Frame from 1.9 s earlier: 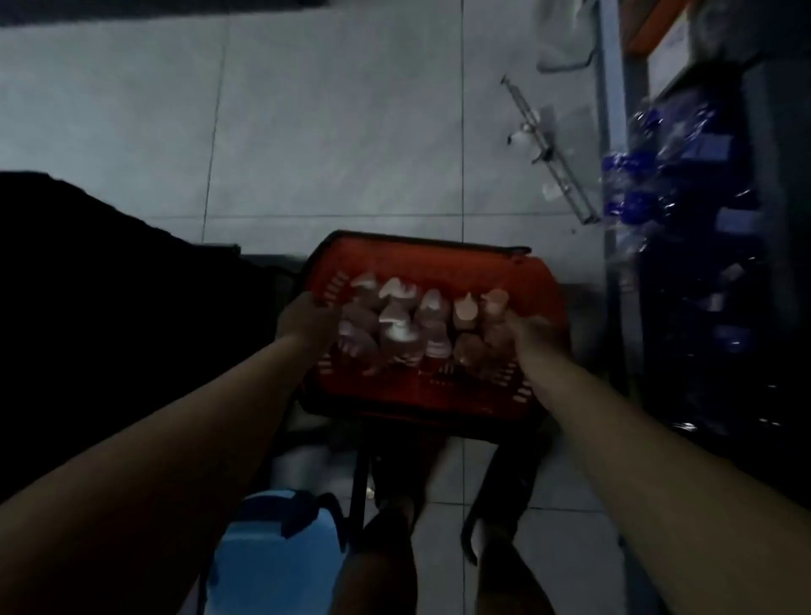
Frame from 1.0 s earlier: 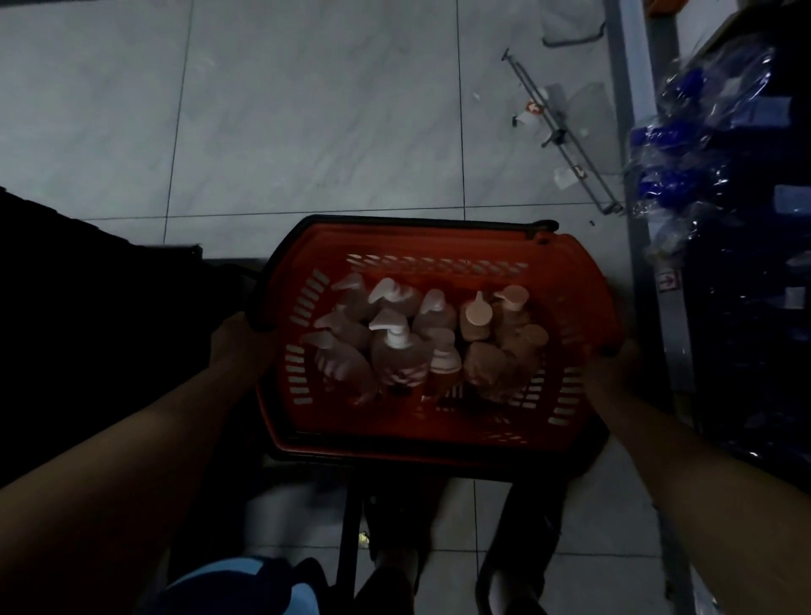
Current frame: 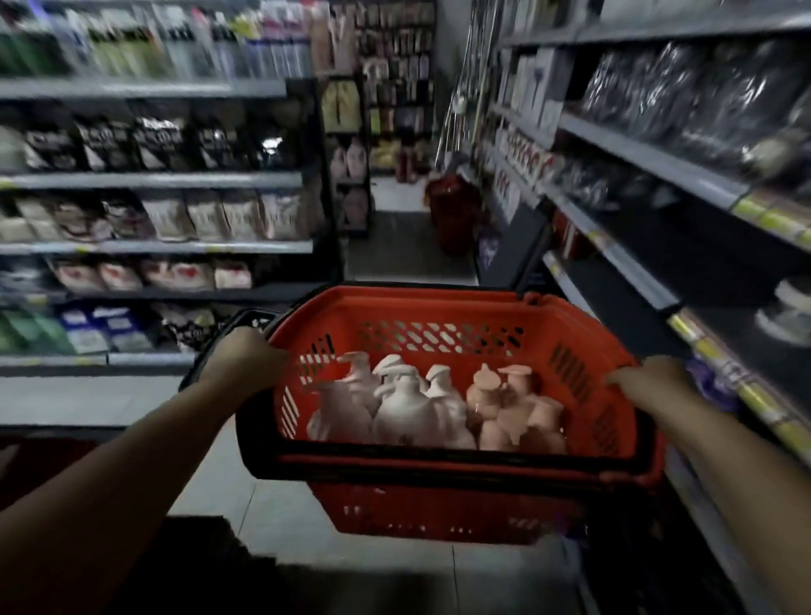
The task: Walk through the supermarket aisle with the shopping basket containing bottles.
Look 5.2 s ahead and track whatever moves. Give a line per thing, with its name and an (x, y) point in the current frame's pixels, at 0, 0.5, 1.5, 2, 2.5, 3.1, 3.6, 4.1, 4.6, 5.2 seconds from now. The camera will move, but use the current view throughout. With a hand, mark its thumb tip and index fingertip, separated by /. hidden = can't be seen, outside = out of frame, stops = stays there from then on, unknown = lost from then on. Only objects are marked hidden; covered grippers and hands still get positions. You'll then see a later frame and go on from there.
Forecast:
red shopping basket: (450, 412) (451, 287) (436, 153) (421, 131) (410, 117) (380, 106) (354, 108) (333, 107) (300, 111) (250, 115)
pink pump bottle: (504, 434) (502, 283) (460, 148) (440, 126) (423, 112) (393, 99) (365, 100) (342, 99) (307, 103) (254, 108)
pink pump bottle: (544, 427) (522, 285) (471, 150) (448, 128) (430, 113) (397, 97) (369, 96) (346, 92) (310, 96) (256, 100)
pink pump bottle: (485, 394) (478, 280) (450, 150) (433, 129) (417, 115) (386, 102) (358, 102) (337, 98) (302, 102) (250, 104)
pink pump bottle: (517, 387) (501, 274) (463, 147) (442, 126) (424, 113) (391, 98) (362, 97) (340, 92) (305, 95) (252, 97)
left hand: (304, 356)/(276, 366) (326, 249)/(316, 252) (377, 132)/(370, 131) (378, 117)/(371, 114) (370, 105)/(364, 105) (346, 98)/(342, 97) (322, 101)/(316, 97) (311, 101)/(306, 103) (281, 107)/(279, 107) (236, 109)/(233, 111)
right hand: (601, 384)/(621, 387) (557, 264)/(574, 260) (491, 140)/(510, 137) (465, 117)/(477, 119) (443, 108)/(449, 109) (403, 97)/(408, 97) (369, 101)/(372, 103) (336, 98)/(337, 100) (300, 102)/(300, 104) (242, 104)/(243, 105)

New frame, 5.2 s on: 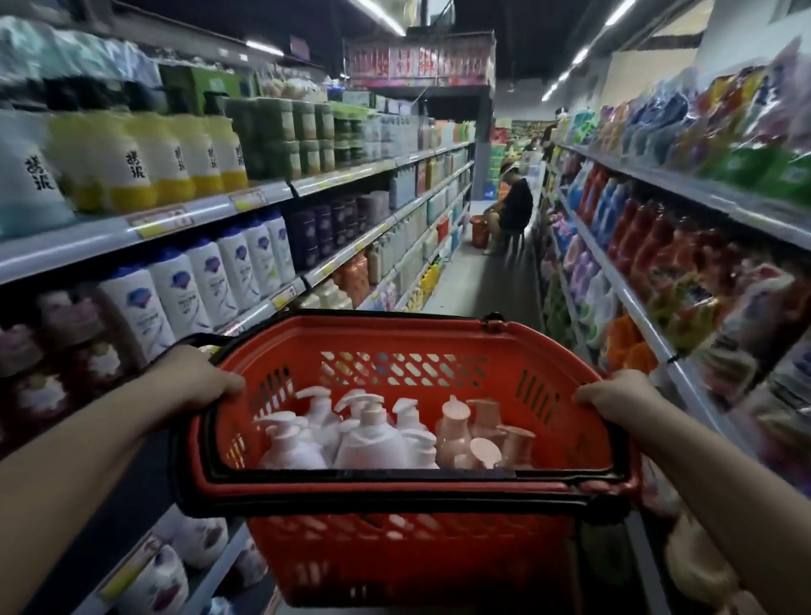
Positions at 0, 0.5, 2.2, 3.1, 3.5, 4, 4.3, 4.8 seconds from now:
red shopping basket: (412, 454) (396, 364) (339, 392) (335, 509) (343, 528) (342, 547) stops
pink pump bottle: (480, 457) (433, 363) (365, 380) (357, 489) (362, 507) (366, 527) stops
pink pump bottle: (516, 449) (455, 324) (401, 306) (389, 455) (391, 469) (390, 491) stops
pink pump bottle: (454, 431) (412, 352) (338, 378) (337, 488) (343, 508) (346, 526) stops
pink pump bottle: (485, 420) (432, 330) (355, 347) (351, 467) (356, 484) (358, 503) stops
left hand: (251, 389)/(222, 382) (264, 350)/(238, 345) (270, 453)/(242, 482) (277, 588)/(276, 591) (289, 612)/outside outside outside outside
right hand: (565, 398)/(588, 403) (483, 315)/(490, 320) (355, 335)/(360, 336) (350, 436)/(351, 436) (355, 458)/(359, 459) (357, 480)/(363, 480) (360, 480)/(363, 480) (364, 486)/(364, 472)

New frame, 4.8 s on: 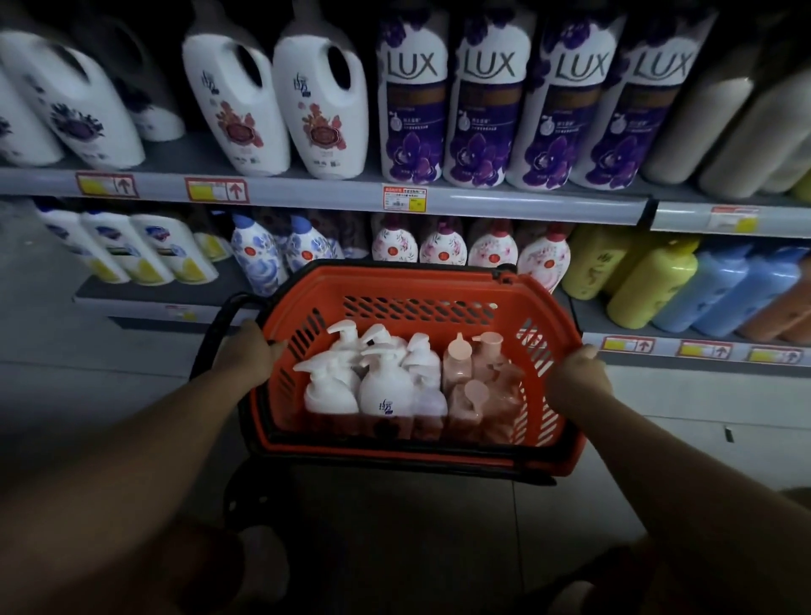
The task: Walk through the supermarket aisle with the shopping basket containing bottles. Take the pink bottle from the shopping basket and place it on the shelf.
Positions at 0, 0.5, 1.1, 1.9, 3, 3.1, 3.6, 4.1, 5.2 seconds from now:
pink pump bottle: (468, 412) (469, 400) (468, 395) (458, 304) outside outside outside outside outside
pink pump bottle: (503, 399) (485, 387) stops
left hand: (288, 342)/(252, 336) (417, 350)/(413, 315) (435, 405)/(425, 356) (481, 358)/(459, 318) outside outside outside outside outside
right hand: (552, 368)/(584, 359) (449, 402)/(448, 368) (460, 352)/(472, 358) (438, 203)/(461, 225) outside outside outside outside outside

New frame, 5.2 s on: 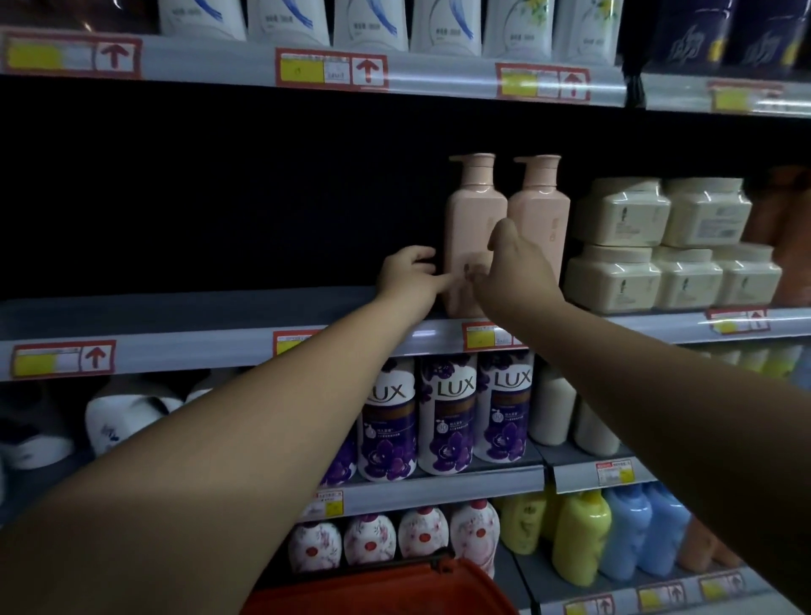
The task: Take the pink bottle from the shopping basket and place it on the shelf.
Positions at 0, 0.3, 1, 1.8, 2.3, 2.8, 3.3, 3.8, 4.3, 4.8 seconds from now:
pink pump bottle: outside outside outside outside outside outside outside outside (373, 450) (391, 237)
left hand: (459, 275)/(432, 250) (437, 333)/(421, 306) outside outside outside outside outside outside/(388, 614) (386, 446)/(370, 415) (404, 250)/(383, 227)
right hand: (477, 266)/(492, 247) (448, 341)/(456, 325) outside outside outside outside outside (368, 597)/(397, 548) (370, 405)/(394, 379) (395, 211)/(422, 195)

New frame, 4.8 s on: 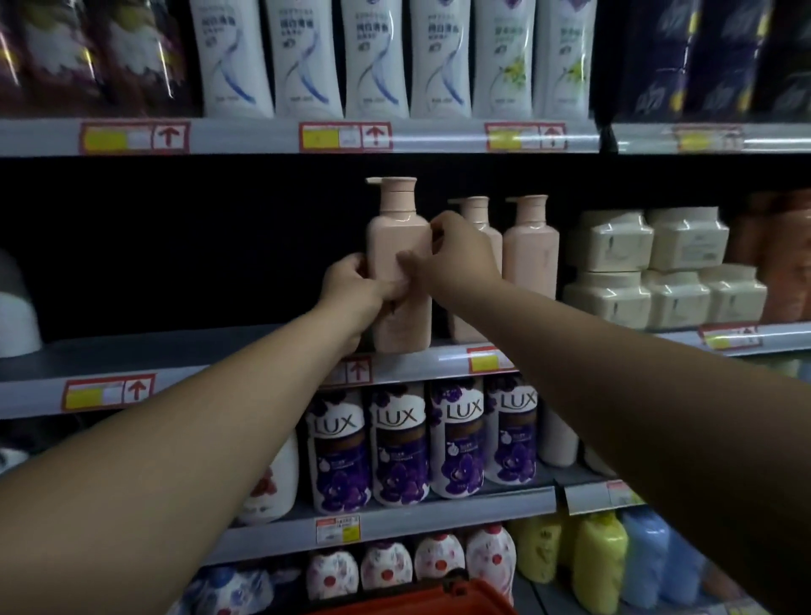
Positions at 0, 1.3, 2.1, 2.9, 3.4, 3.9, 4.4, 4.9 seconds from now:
pink pump bottle: (399, 273) (423, 277) stops
left hand: (411, 284)/(392, 263) (433, 286)/(401, 265) (401, 592)/(393, 601) outside outside outside outside outside
right hand: (402, 250)/(425, 236) (452, 269)/(456, 259) (409, 600)/(414, 604) outside outside outside (419, 613)/(411, 584) (360, 583)/(389, 542)

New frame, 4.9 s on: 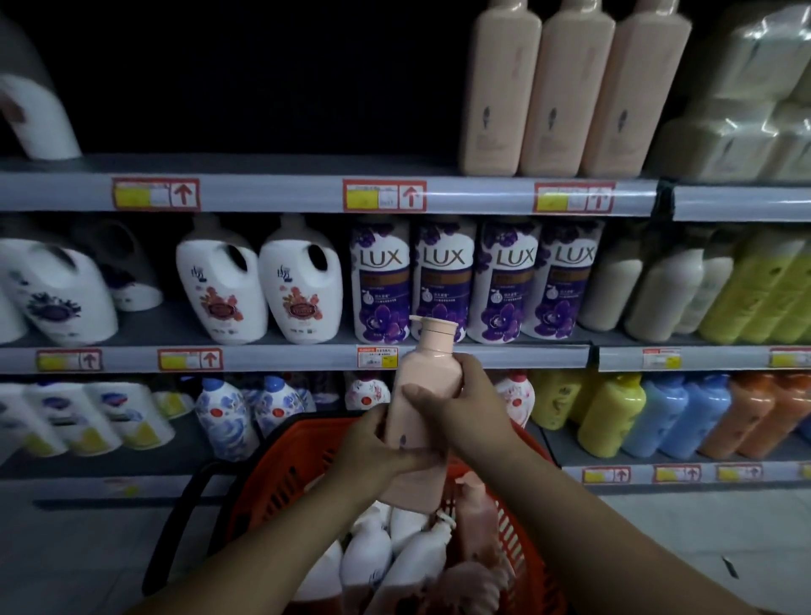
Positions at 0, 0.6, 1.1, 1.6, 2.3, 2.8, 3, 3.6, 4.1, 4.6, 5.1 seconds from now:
pink pump bottle: (422, 421) (404, 307) (395, 79) (410, 78) (429, 92) (429, 89) (429, 89) (429, 89) hidden hidden hidden
left hand: (443, 464)/(419, 423) (410, 334)/(400, 307) (400, 110)/(383, 80) (421, 96)/(397, 76) (431, 111)/(414, 88) (419, 176)/(407, 158) (429, 322)/(423, 299) (450, 514)/(435, 498) (469, 551)/(458, 525) (480, 562)/(462, 531) (467, 552)/(447, 515)
right hand: (407, 383)/(434, 358) (386, 269)/(410, 232) (367, 14)/outside (390, 24)/(421, 1) (451, 29)/(449, 10) (441, 218)/(434, 207) (432, 331)/(431, 321) (474, 484)/(480, 474) (457, 506)/(464, 472) (463, 506)/(470, 477) (468, 511)/(468, 497)

